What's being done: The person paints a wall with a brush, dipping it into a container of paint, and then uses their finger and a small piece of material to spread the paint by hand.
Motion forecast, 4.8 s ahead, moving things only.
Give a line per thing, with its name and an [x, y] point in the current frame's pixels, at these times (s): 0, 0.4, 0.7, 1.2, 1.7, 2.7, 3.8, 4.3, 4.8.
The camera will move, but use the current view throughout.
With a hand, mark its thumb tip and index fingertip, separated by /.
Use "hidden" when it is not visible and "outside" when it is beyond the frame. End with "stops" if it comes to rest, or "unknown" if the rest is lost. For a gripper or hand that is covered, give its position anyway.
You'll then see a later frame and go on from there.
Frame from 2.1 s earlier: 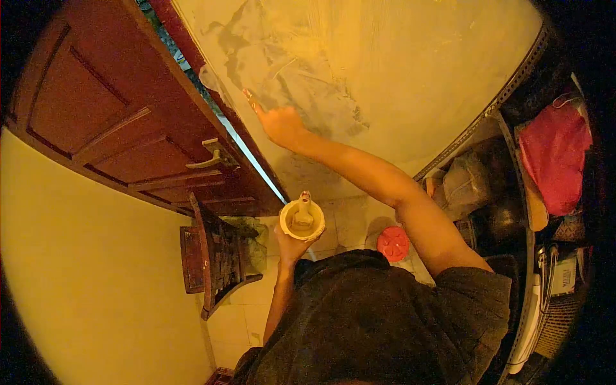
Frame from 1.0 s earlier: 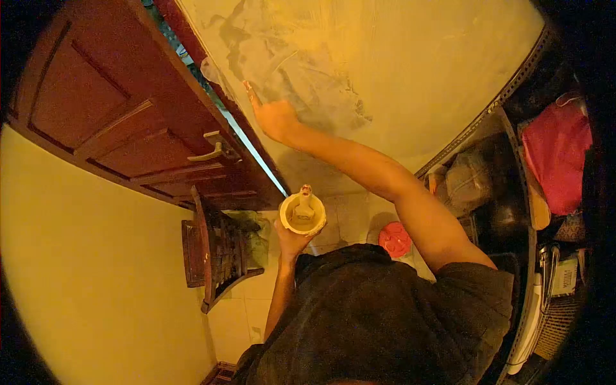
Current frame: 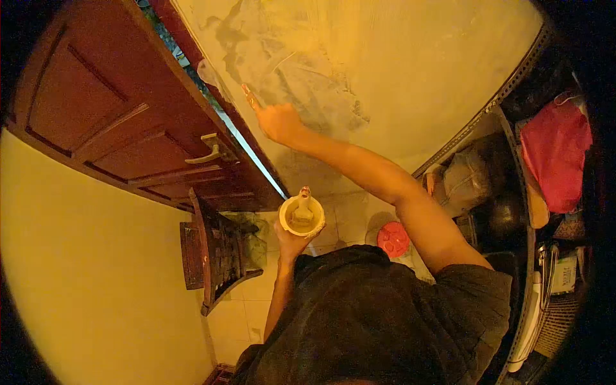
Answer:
right hand: [267, 119]/[249, 86] [263, 121]/[247, 88] [262, 118]/[247, 86] [263, 118]/[245, 84] [263, 122]/[250, 88] [262, 124]/[247, 92] [275, 139]/[267, 123] [324, 193]/[327, 185] [349, 230]/[350, 228]

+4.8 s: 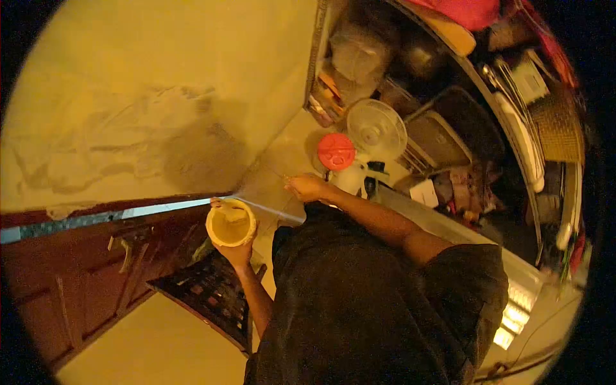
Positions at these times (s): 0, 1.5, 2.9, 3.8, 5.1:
yellow paint container with brush: [231, 224] [230, 225] [201, 280] [380, 359] [414, 345]
left hand: [255, 224]/[214, 214] [253, 229]/[219, 208] [212, 261]/[188, 287] [362, 356]/[385, 366] [405, 357]/[427, 337]
right hand: [287, 188]/[287, 184] [341, 235]/[345, 234] [263, 169]/[262, 162] [291, 336]/[288, 329] unknown

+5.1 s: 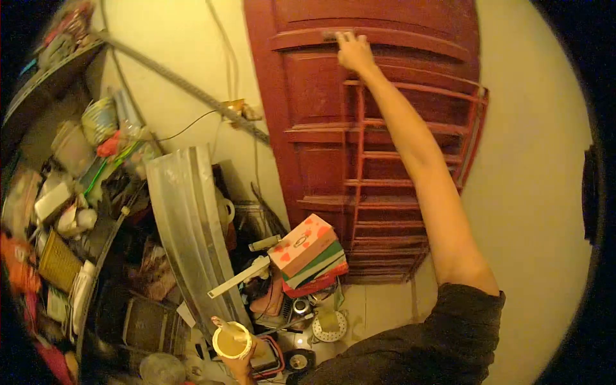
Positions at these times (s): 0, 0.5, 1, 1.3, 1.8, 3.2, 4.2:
yellow paint container with brush: [232, 342] [231, 370] outside outside outside outside outside
small piece of sandpaper: [332, 37] [295, 122] [268, 191] [237, 330] outside outside hidden
left hand: [251, 338]/[223, 328] [247, 364]/[218, 366] [239, 384]/outside outside outside outside outside
right hand: [341, 46]/[337, 35] [332, 43]/[330, 39] [270, 201]/[268, 195] [235, 324]/[238, 330] outside outside unknown

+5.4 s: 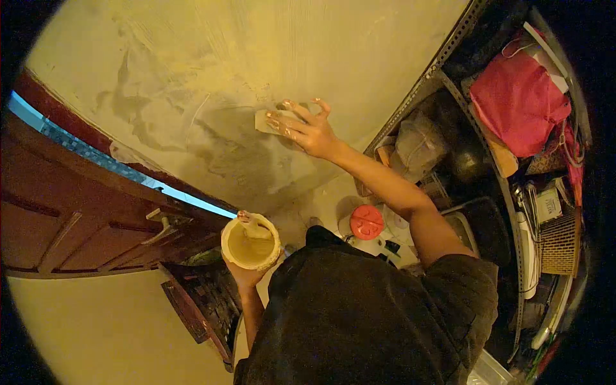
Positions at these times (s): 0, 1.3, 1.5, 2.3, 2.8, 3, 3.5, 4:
yellow paint container with brush: [251, 243] [245, 255] [244, 253] [245, 257] [246, 258] stops
small piece of sandpaper: [270, 122] [243, 145] [228, 131] [213, 128] [210, 132] [199, 118] [202, 132] [207, 142]
left hand: [277, 253]/[234, 227] [274, 265]/[236, 237] [274, 265]/[234, 236] [274, 269]/[231, 237] [274, 269]/[236, 238] [275, 269]/[238, 239] [274, 269]/[238, 243] [272, 275]/[232, 247]
right hand: [287, 131]/[278, 127] [261, 147]/[247, 144] [250, 132]/[235, 130] [234, 124]/[220, 123] [231, 132]/[214, 131] [226, 121]/[208, 119] [223, 134]/[210, 132] [225, 140]/[211, 138]

